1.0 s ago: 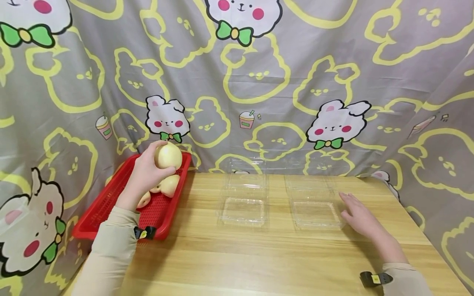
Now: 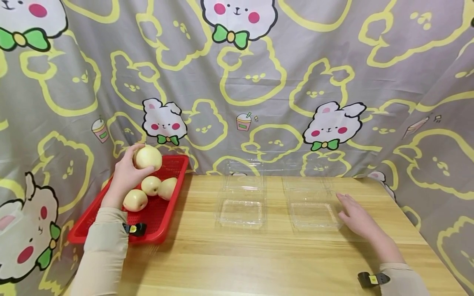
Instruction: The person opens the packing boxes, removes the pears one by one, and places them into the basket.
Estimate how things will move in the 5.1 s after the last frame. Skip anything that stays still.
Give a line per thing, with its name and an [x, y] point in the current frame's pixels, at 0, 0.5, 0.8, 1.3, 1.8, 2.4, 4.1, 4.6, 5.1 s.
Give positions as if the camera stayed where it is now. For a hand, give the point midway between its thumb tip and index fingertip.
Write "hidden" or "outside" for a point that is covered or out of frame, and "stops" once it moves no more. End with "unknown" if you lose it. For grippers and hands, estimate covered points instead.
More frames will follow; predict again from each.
pale yellow pear: [148, 159] [146, 164] [146, 165] [148, 172] [148, 183] [149, 189] [159, 196] stops
left hand: [147, 155] [145, 160] [144, 161] [146, 168] [148, 179] [150, 186] [161, 195] [160, 193] [154, 189]

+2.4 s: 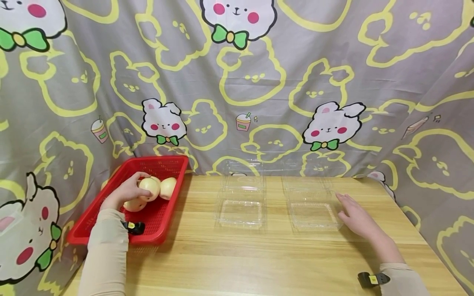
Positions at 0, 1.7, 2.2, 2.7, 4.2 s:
pale yellow pear: [149, 189] [159, 196] stops
left hand: [150, 186] [160, 196] [160, 194] [154, 190] [141, 171]

